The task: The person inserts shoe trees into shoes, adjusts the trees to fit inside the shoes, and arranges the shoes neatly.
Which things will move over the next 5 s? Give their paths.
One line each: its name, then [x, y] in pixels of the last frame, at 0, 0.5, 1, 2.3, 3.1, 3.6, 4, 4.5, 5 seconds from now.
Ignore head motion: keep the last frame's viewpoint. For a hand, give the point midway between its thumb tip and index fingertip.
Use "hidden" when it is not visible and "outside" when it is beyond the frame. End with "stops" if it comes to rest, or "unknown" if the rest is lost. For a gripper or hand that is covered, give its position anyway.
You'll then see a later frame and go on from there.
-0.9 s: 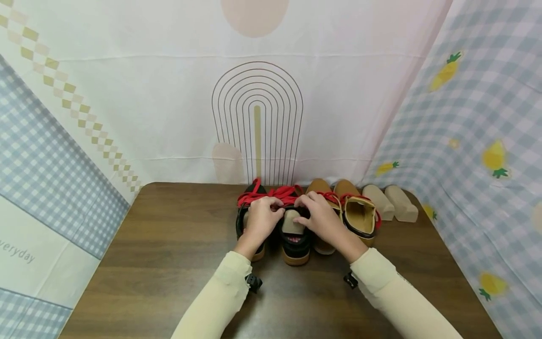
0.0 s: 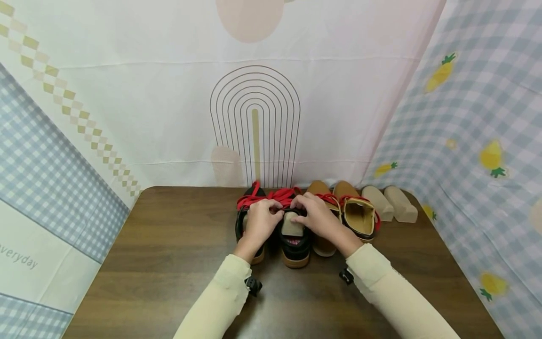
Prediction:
left hand: [285, 209] [285, 210] [285, 209] [286, 209] [285, 209] [285, 211] [274, 209] [245, 209] [242, 221]
right hand: [293, 215] [293, 214] [292, 214] [293, 215] [290, 213] [292, 214] [301, 217] [304, 224] [296, 225]

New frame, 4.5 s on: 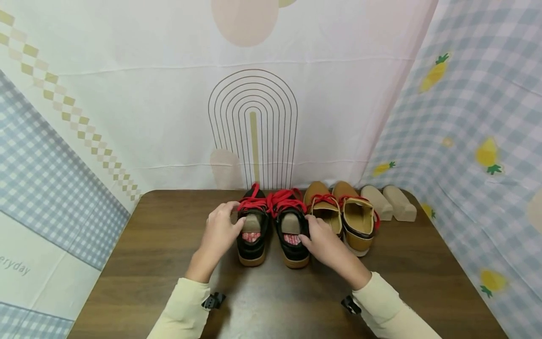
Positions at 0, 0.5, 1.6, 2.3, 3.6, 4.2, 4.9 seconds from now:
black shoe with red laces: [252, 227] [251, 227] [250, 226] [235, 224] [213, 219] stops
black shoe with red laces: [291, 229] [285, 229] [278, 227] [264, 225] [242, 219] stops
left hand: [245, 211] [242, 223] [240, 225] [223, 223] [201, 216] [200, 216] [205, 201]
right hand: [304, 225] [296, 226] [292, 223] [276, 220] [253, 214] [253, 213] [266, 214]

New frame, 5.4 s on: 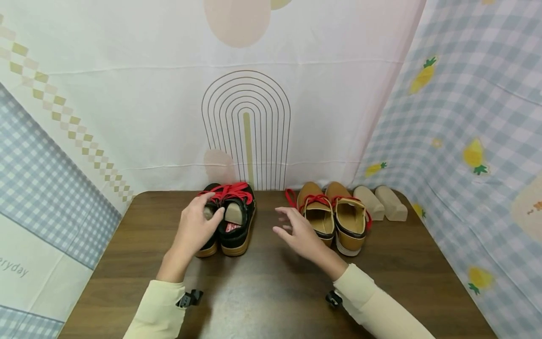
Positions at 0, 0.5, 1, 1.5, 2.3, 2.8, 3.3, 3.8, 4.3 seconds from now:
tan shoe with red laces: [318, 218] [318, 218] [318, 218] [318, 218] [315, 219] [310, 221] [303, 225] [293, 229] [287, 231]
tan shoe with red laces: [349, 218] [349, 218] [349, 218] [347, 217] [346, 218] [341, 219] [335, 222] [325, 225] [318, 228]
left hand: [221, 200] [250, 209] [268, 215] [278, 222] [282, 220] [279, 218] stops
right hand: [276, 218] [296, 223] [323, 217] [336, 214] [333, 215] [328, 217] [320, 221] [310, 226] [303, 228]

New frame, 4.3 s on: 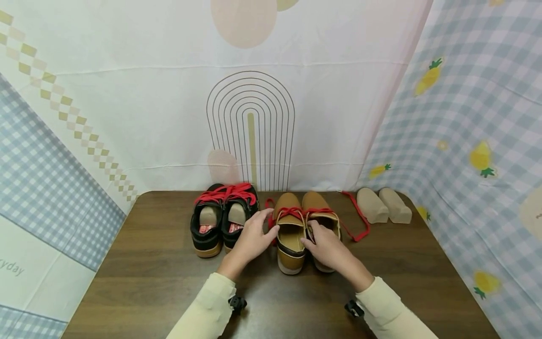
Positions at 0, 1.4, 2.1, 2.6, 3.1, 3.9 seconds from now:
right hand: [306, 230] [323, 220] [358, 203] [372, 201] stops

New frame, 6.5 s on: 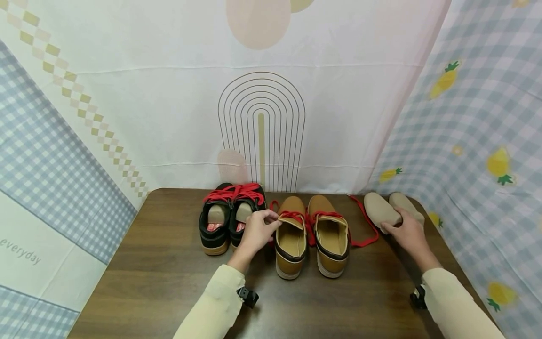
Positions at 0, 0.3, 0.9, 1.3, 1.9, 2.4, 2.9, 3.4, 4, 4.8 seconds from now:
beige shoe tree: [381, 212] [379, 212] [375, 212] [370, 213] [358, 216] [343, 225] [332, 235] [323, 243] [309, 248] [299, 247]
right hand: [389, 214] [388, 215] [385, 215] [380, 216] [369, 219] [355, 227] [344, 235] [334, 242] [320, 247] [308, 247]

